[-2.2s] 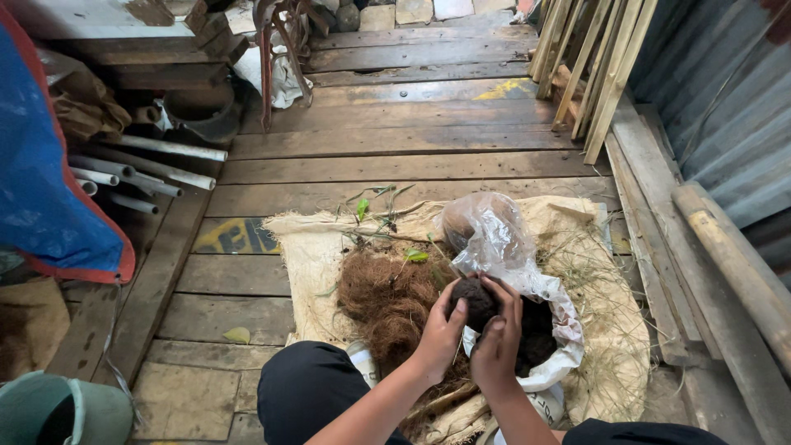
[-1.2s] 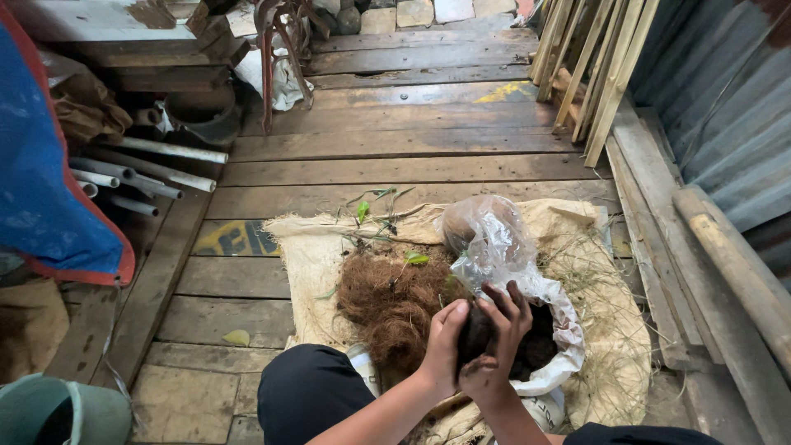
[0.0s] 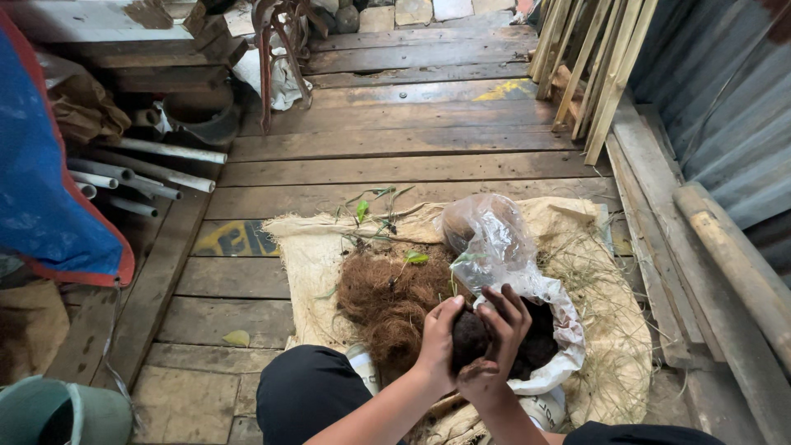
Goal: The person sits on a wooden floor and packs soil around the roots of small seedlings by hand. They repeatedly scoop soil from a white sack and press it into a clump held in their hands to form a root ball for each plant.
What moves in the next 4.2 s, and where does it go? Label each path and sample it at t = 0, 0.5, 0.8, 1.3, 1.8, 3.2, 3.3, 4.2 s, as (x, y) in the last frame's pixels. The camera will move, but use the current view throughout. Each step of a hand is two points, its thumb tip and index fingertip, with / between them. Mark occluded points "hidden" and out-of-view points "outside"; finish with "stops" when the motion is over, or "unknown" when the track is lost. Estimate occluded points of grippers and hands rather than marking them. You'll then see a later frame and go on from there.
dark soil ball with seedling: (470, 337) (476, 324) (464, 332) (463, 337) (465, 339) (453, 328) (456, 326) (475, 328)
left hand: (458, 297)/(468, 306) (462, 297)/(466, 297) (440, 290)/(465, 301) (447, 299)/(466, 312) (448, 296)/(462, 303) (430, 295)/(452, 308) (429, 299)/(449, 305) (470, 318)/(471, 300)
right hand: (486, 360)/(483, 307) (489, 311)/(511, 284) (496, 331)/(485, 286) (491, 335)/(484, 289) (500, 332)/(487, 293) (477, 323)/(467, 287) (494, 313)/(479, 277) (539, 313)/(513, 282)

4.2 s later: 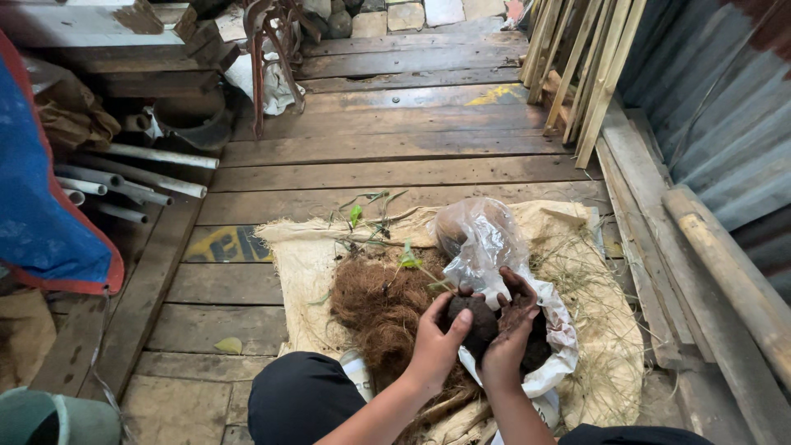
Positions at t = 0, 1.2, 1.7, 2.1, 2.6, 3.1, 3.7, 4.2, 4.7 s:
left hand: (469, 312)/(469, 296) (452, 306)/(473, 299) (459, 305)/(478, 302) (458, 308)/(477, 303) (457, 309)/(474, 304) (460, 312)/(476, 308) (445, 299)/(474, 301) (448, 297)/(471, 308) (440, 296)/(472, 309)
right hand: (536, 308)/(511, 277) (548, 298)/(519, 271) (541, 302)/(514, 275) (538, 306)/(512, 279) (537, 303)/(509, 279) (542, 293)/(506, 272) (530, 296)/(494, 277) (538, 298)/(504, 277) (520, 311)/(492, 279)

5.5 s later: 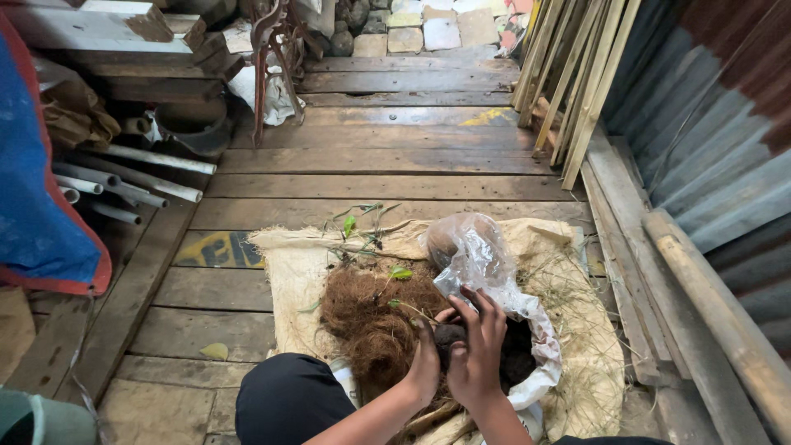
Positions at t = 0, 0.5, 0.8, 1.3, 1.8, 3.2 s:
dark soil ball with seedling: (450, 341) (461, 341) (448, 336) (427, 330) (441, 335) (461, 337)
left hand: (416, 316)/(462, 306) (457, 319)/(463, 312) (428, 304)/(449, 313) (402, 302)/(432, 307) (406, 312)/(450, 308) (418, 302)/(451, 299)
right hand: (461, 341)/(456, 299) (515, 313)/(487, 288) (476, 324)/(456, 293) (433, 321)/(436, 275) (463, 314)/(459, 274) (484, 315)/(467, 314)

